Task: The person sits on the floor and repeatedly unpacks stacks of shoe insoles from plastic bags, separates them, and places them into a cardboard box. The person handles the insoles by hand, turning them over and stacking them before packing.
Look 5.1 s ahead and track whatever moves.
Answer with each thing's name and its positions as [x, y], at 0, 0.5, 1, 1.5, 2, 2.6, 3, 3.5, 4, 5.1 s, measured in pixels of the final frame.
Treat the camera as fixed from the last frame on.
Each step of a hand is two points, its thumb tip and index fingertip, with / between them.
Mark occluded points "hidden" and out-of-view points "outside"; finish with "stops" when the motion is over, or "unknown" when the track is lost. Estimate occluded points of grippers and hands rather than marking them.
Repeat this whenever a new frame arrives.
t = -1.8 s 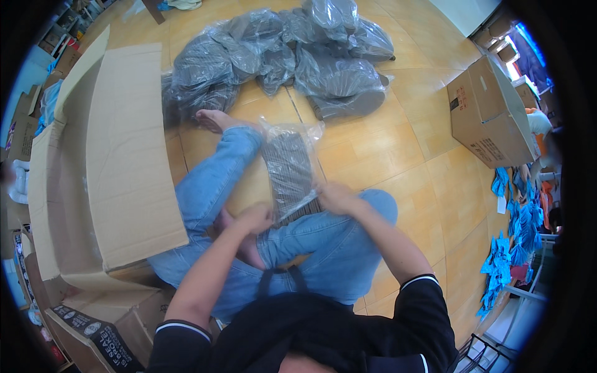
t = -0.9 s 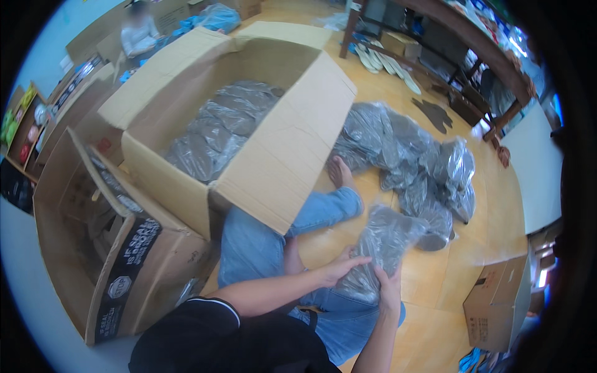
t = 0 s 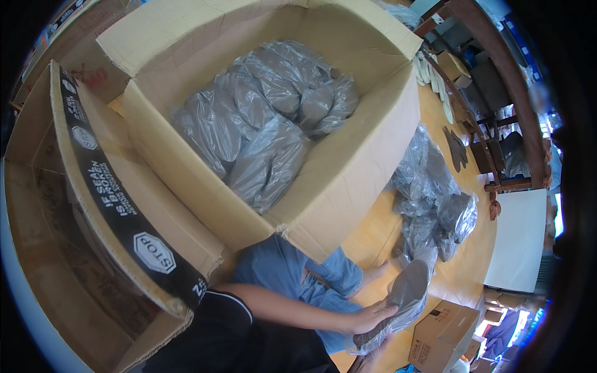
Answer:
bagged stack of brown insoles: [401, 300] [394, 265] [527, 209] [328, 109] [280, 159] [279, 166] [260, 131] hidden hidden hidden
clear plastic bag: [457, 216] [457, 216] [457, 216] [457, 216] [457, 216] [457, 216] [457, 216] [457, 216] [463, 230] [411, 267]
thick stack of brown insoles: [457, 216] [457, 216] [457, 216] [457, 216] [457, 216] [457, 216] [457, 216] [457, 216] [463, 230] [402, 269]
left hand: [396, 307]/[399, 296] [389, 277]/[392, 265] [505, 243]/[514, 216] [324, 106]/[314, 122] [283, 144]/[269, 141] [310, 101]/[296, 120] [302, 159]/[301, 183] [272, 136]/[270, 149] [410, 77]/[397, 61] [425, 269]/[435, 268]
right hand: [392, 331]/[383, 315] [395, 302]/[384, 289] [490, 250]/[493, 230] [389, 305]/[378, 294] [373, 291]/[366, 286] [368, 295]/[360, 289] [356, 290]/[348, 284] [382, 260]/[379, 256] [473, 244]/[471, 243] [367, 341]/[355, 342]

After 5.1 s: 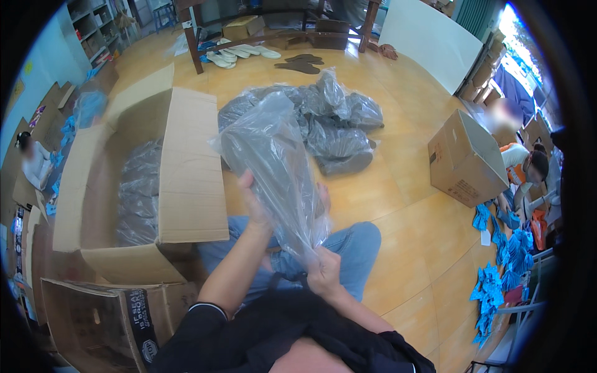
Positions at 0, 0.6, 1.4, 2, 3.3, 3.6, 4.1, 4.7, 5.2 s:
clear plastic bag: [275, 173] [268, 193] [314, 189] [174, 168] hidden hidden hidden hidden hidden
thick stack of brown insoles: [271, 182] [260, 197] [318, 208] [316, 229] [341, 188] [306, 180] [283, 181] [289, 206] [288, 224]
left hand: [243, 168]/[275, 153] [220, 192]/[243, 173] [266, 163]/[275, 136] [85, 164]/[102, 150] [247, 247]/[222, 222] [288, 165]/[316, 157] [265, 180]/[296, 168] [257, 210]/[289, 187] [246, 215]/[279, 200]
right hand: [306, 250]/[309, 260] [304, 259]/[312, 230] [320, 253]/[319, 208] [359, 231]/[318, 222] [374, 198]/[341, 182] [308, 197]/[341, 160] [375, 179]/[340, 158] [321, 196]/[322, 180] [324, 216]/[344, 189]

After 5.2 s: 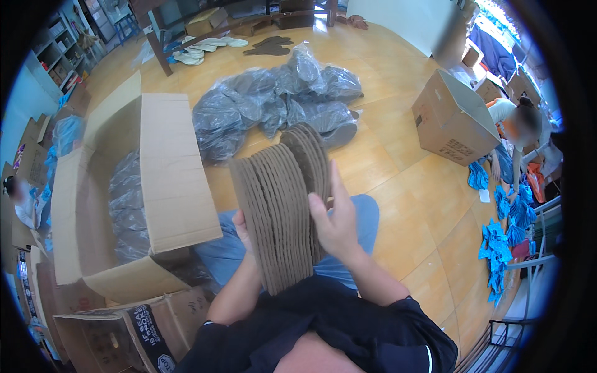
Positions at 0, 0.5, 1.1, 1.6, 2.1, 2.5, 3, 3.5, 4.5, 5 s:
thick stack of brown insoles: [280, 210] [278, 245] [255, 234] [273, 203] [282, 183] [279, 187] [304, 185] [330, 181] [294, 197] [290, 197]
small stack of brown insoles: hidden [351, 196] [307, 181] [306, 166] stops
small stack of brown insoles: hidden hidden hidden hidden hidden hidden [265, 186] [281, 195] [274, 183] [274, 183]
left hand: [234, 208]/[266, 186] [241, 227]/[272, 212] [237, 227]/[253, 217] [270, 206]/[271, 195] [289, 234]/[257, 201] [283, 208]/[261, 187] [271, 199]/[264, 187] [280, 198]/[265, 196] [296, 209]/[285, 192] [288, 208]/[281, 193]
right hand: [314, 195]/[331, 164] [369, 205]/[379, 180] [312, 177]/[317, 166] [284, 225]/[297, 187] [282, 226]/[317, 168] [285, 223]/[305, 175] [295, 213]/[315, 170] [321, 207]/[341, 172] [312, 199]/[304, 190] [310, 200]/[306, 193]

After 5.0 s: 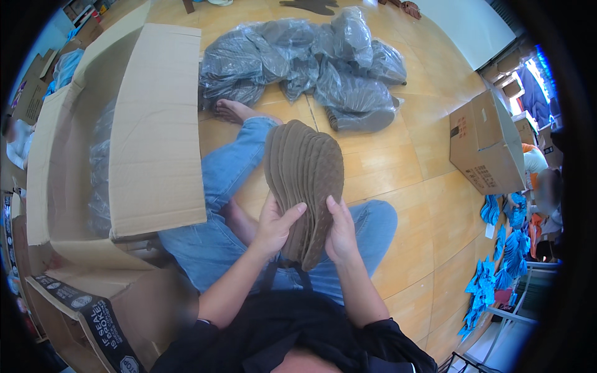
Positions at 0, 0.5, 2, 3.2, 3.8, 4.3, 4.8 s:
thick stack of brown insoles: [304, 186] [262, 183] [286, 169] hidden hidden hidden hidden
small stack of brown insoles: [337, 155] [337, 155] [332, 157] [281, 203] [256, 192] [257, 192] [249, 184]
left hand: [299, 202]/[294, 178] [269, 196]/[268, 184] [288, 194]/[276, 161] [270, 200]/[276, 181] [259, 196]/[257, 174] [275, 211]/[259, 177] [264, 206]/[266, 179]
right hand: [329, 197]/[324, 184] [363, 182]/[365, 177] [321, 173]/[342, 147] [315, 193]/[310, 179] [361, 174]/[374, 156] [329, 189]/[338, 167] [339, 185]/[359, 158]

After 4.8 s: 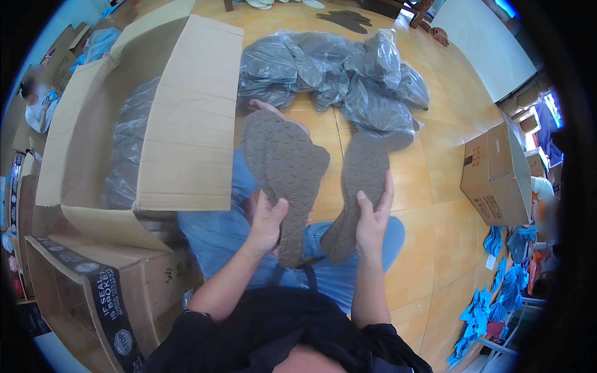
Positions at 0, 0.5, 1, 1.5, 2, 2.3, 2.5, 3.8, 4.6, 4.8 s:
small stack of brown insoles: [285, 177] [285, 179] [311, 190] [312, 183] [343, 192] [320, 181] [338, 191] [372, 196] [351, 176] [344, 179]
single brown insole: hidden hidden hidden [421, 232] [414, 250] [411, 259] stops
left hand: [290, 202]/[292, 179] [273, 192]/[290, 179] [297, 191]/[293, 168] [298, 188]/[319, 193] [337, 205]/[332, 182] [321, 200]/[322, 184] [310, 190]/[315, 174] [314, 191]/[324, 188] [347, 186]/[339, 166] [337, 187]/[332, 173]
right hand: [359, 193]/[379, 171] [363, 194]/[393, 176] [334, 208]/[336, 198] [427, 239]/[428, 237] [420, 251]/[421, 246] [372, 208]/[380, 195] [360, 209]/[376, 196] [372, 202]/[386, 187] [404, 225]/[417, 221] [401, 266]/[413, 267]

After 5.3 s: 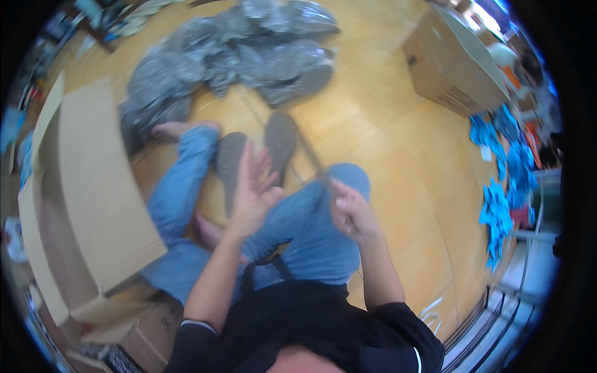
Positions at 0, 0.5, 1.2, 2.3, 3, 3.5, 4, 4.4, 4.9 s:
thick stack of brown insoles: [230, 166] [230, 166] [230, 166] [241, 162] [229, 204] [212, 203] [209, 202] stops
single brown insole: [312, 159] [247, 175] hidden hidden hidden hidden hidden hidden hidden
left hand: [280, 186]/[251, 146] [248, 196]/[236, 163] unknown
right hand: [339, 200]/[326, 181] [293, 214]/[291, 199] [283, 212]/[290, 179] [238, 190]/[249, 152] [251, 203]/[260, 173] [263, 186]/[272, 162] [275, 175]/[289, 146] [259, 188]/[274, 156] [265, 184]/[277, 161]

